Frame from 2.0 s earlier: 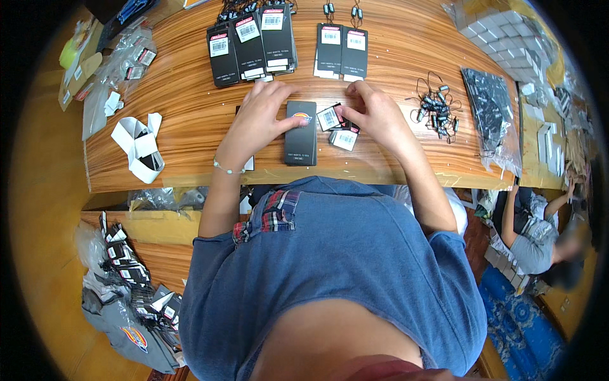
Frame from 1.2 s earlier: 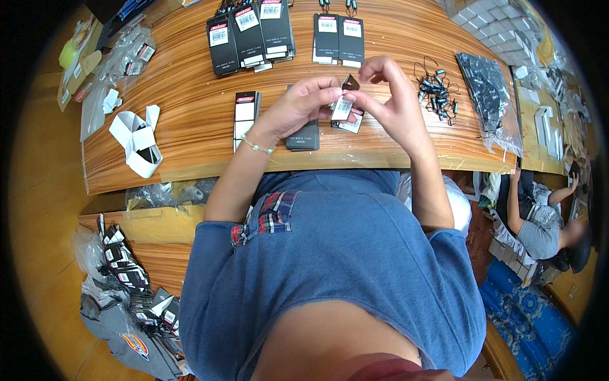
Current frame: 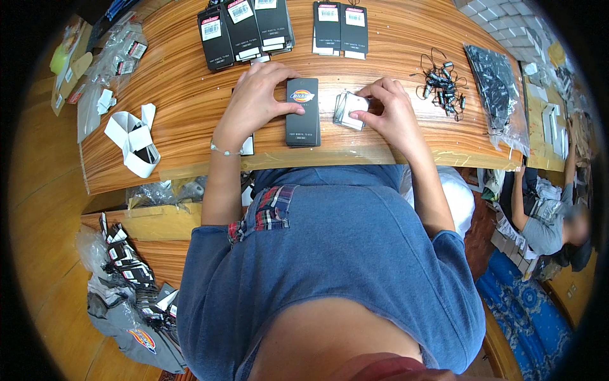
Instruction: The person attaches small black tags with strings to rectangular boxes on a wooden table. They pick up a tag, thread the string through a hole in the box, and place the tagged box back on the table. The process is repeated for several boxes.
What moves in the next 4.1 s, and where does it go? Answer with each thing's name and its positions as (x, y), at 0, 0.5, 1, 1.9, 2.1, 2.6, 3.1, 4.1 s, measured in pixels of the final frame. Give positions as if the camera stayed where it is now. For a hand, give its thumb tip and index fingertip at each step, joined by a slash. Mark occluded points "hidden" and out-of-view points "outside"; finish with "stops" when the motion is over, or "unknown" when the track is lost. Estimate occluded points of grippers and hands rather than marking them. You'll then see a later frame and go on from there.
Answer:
black logo card: (303, 115) (296, 106) (350, 115) (367, 115) (370, 116) (416, 102) (418, 106) (390, 90)
small barcode tag: (355, 110) (363, 104) (352, 97) (375, 104) (378, 106) (411, 100) (418, 105) (398, 73)
black string with plastic seal: hidden hidden (433, 80) (464, 78) (455, 68) (484, 67) (479, 109) (427, 79)
left hand: (299, 111)/(295, 77) (295, 91)/(294, 71) (345, 94)/(342, 68) (372, 98)/(372, 84) (374, 101)/(375, 86) (407, 94)/(412, 89) (418, 96)/(421, 91) (397, 67)/(397, 47)
right hand: (356, 113)/(366, 95) (363, 100)/(369, 90) (429, 72)/(431, 71) (476, 68)/(474, 67) (468, 68)/(465, 64) (485, 72)/(489, 62) (488, 109)/(486, 88) (415, 83)/(416, 86)

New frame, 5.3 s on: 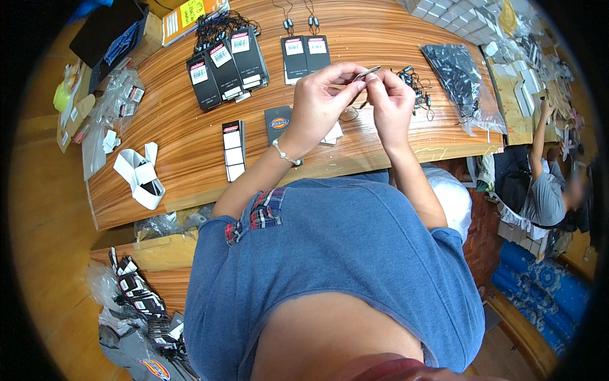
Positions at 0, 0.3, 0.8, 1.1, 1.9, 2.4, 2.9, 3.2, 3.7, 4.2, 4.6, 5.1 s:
black logo card: (366, 73) (344, 57) (349, 51) (363, 66) (387, 90) (400, 106) (389, 99) (382, 103) (378, 99) (375, 96) (372, 93) (385, 99)
black string with plastic seal: (360, 100) (366, 98) (376, 102) (392, 97) (420, 84) (418, 85) (395, 80) (391, 88) (387, 88) (391, 86) (399, 73) (384, 63)
narrow tag with white labels: (233, 151) (233, 151) (233, 151) (233, 151) (233, 152) (233, 152) (331, 81) (369, 85) (366, 85) (386, 68) (381, 78) (370, 90)
left hand: (359, 83)/(363, 71) (354, 83)/(367, 77) (369, 91)/(381, 90) (370, 92)/(384, 91) (291, 99)/(290, 80) (232, 143)/(224, 119) (336, 68)/(327, 51) (378, 73)/(371, 58) (378, 74)/(377, 60) (375, 75)/(383, 65) (366, 79)/(377, 75) (371, 83)/(368, 70)
right hand: (368, 76)/(364, 85) (376, 77)/(372, 63) (382, 75)/(378, 75) (389, 69)/(385, 69) (453, 71)/(445, 56) (443, 66)/(436, 53) (409, 69)/(408, 61) (394, 73)/(401, 65) (391, 74)/(399, 60) (392, 68)/(393, 53) (439, 56)/(432, 54) (426, 51)/(419, 49)

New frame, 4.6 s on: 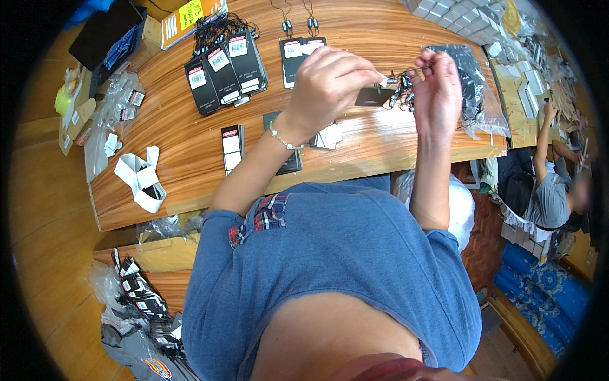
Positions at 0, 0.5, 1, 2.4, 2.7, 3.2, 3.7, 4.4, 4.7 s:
black logo card: (372, 96) (386, 103) (358, 82) (369, 119) (355, 100) (368, 99) (321, 66) (318, 62) (318, 62)
small barcode tag: hidden hidden (373, 82) hidden (359, 98) (375, 89) (322, 50) (317, 48) (317, 48)
black string with plastic seal: (400, 76) (384, 66) (408, 49) (373, 87) (375, 84) (399, 42) (344, 14) (306, 24) (312, 23)
narrow tag with white labels: (381, 81) (370, 93) (360, 106) hidden hidden hidden (324, 93) (320, 82) (320, 82)
left hand: (365, 83)/(376, 79) (371, 87)/(367, 73) (365, 72)/(360, 61) (368, 79)/(369, 79) (370, 73)/(374, 74) (373, 91)/(368, 64) (317, 49)/(315, 33) (286, 48)/(281, 35) (280, 72)/(272, 51)
right hand: (441, 59)/(434, 57) (427, 53)/(420, 52) (447, 57)/(436, 53) (379, 89)/(385, 73) (378, 75)/(378, 66) (403, 47)/(386, 51) outside outside outside

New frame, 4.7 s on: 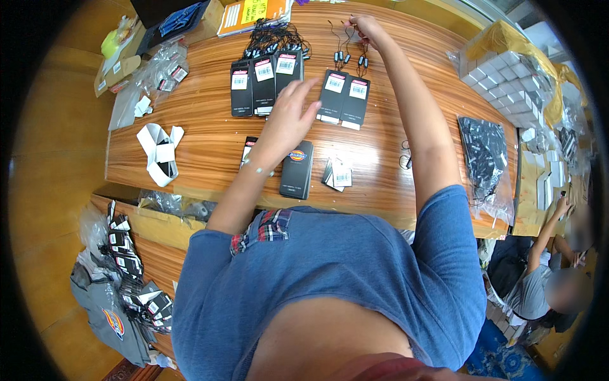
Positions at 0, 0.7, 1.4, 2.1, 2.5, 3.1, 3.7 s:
black logo card: (296, 170) (296, 170) (291, 172) (334, 183) (363, 185) (416, 188) (413, 189)
small barcode tag: (342, 175) (342, 175) (341, 172) (337, 169) (371, 173) (418, 188) (413, 185)
black string with plastic seal: hidden hidden hidden (421, 155) (441, 162) (439, 173) (429, 171)
left hand: (316, 104)/(315, 81) (297, 171)/(294, 135) (291, 158)/(292, 138) (332, 167)/(336, 145) (369, 168)/(377, 148) (421, 183)/(428, 179) (410, 175)/(416, 171)
right hand: (349, 19)/(345, 26) (354, 138)/(352, 128) (345, 170)/(346, 160) (420, 162)/(426, 162) (447, 162)/(452, 152) (443, 174)/(447, 161) (457, 164)/(448, 152)

